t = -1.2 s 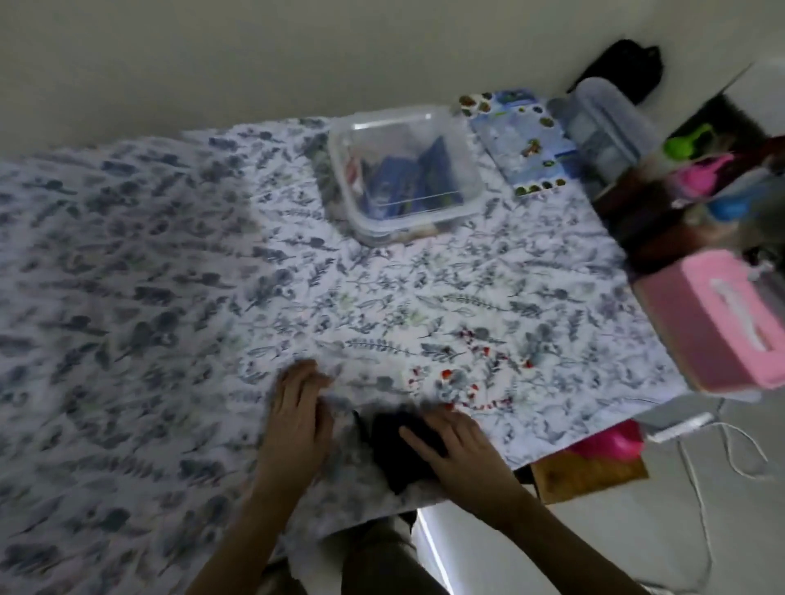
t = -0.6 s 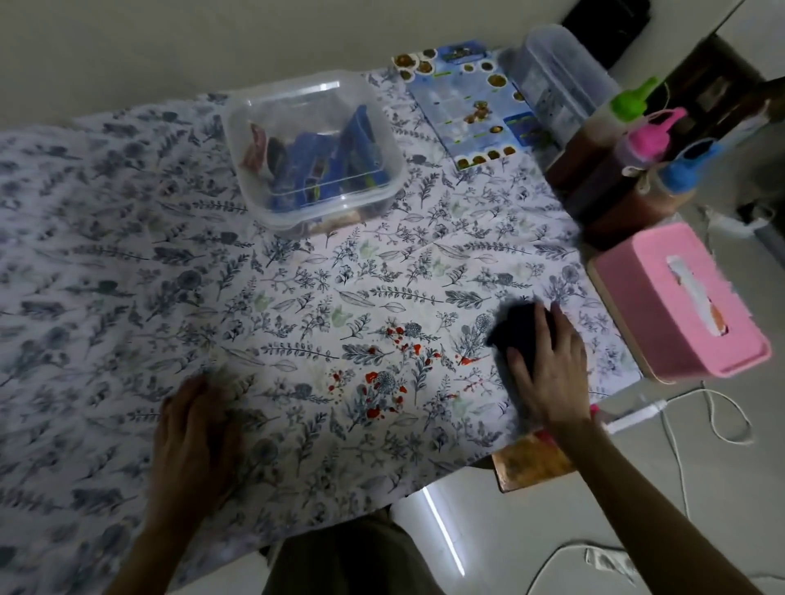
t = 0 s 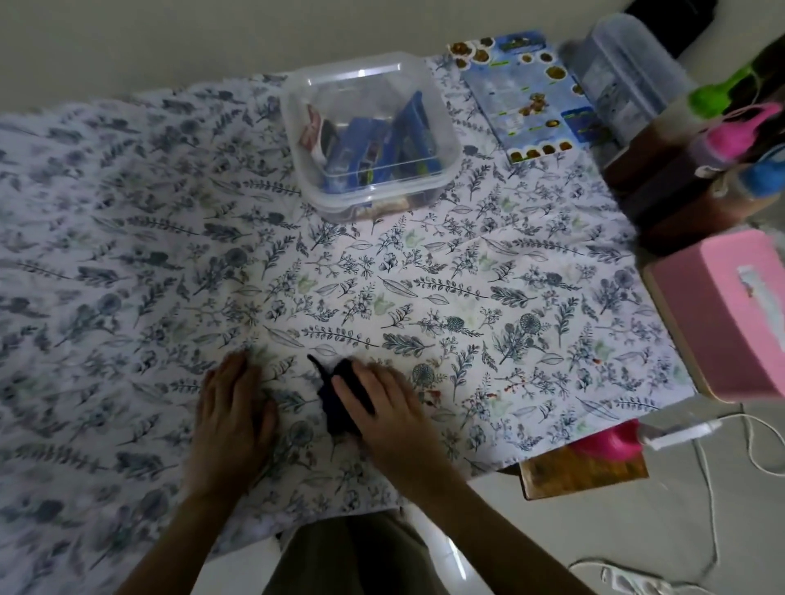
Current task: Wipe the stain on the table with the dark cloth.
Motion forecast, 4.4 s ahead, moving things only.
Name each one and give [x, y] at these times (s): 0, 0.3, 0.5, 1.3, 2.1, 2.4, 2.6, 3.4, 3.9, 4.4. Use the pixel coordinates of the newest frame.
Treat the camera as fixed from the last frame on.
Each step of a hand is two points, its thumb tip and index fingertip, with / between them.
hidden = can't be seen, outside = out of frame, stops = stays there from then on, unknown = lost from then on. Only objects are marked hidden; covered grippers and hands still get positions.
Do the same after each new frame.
dark cloth: [347, 397] [600, 358] [560, 357] [577, 313] [534, 303] [379, 281] [336, 416] [299, 394] [531, 330] [369, 428]
right hand: [350, 426]/[346, 372] [587, 363]/[621, 340] [528, 363]/[565, 334] [552, 316]/[585, 288] [522, 307]/[542, 276] [369, 297]/[382, 253] [345, 443]/[320, 399] [306, 416]/[294, 364] [519, 336]/[543, 301] [382, 463]/[354, 412]

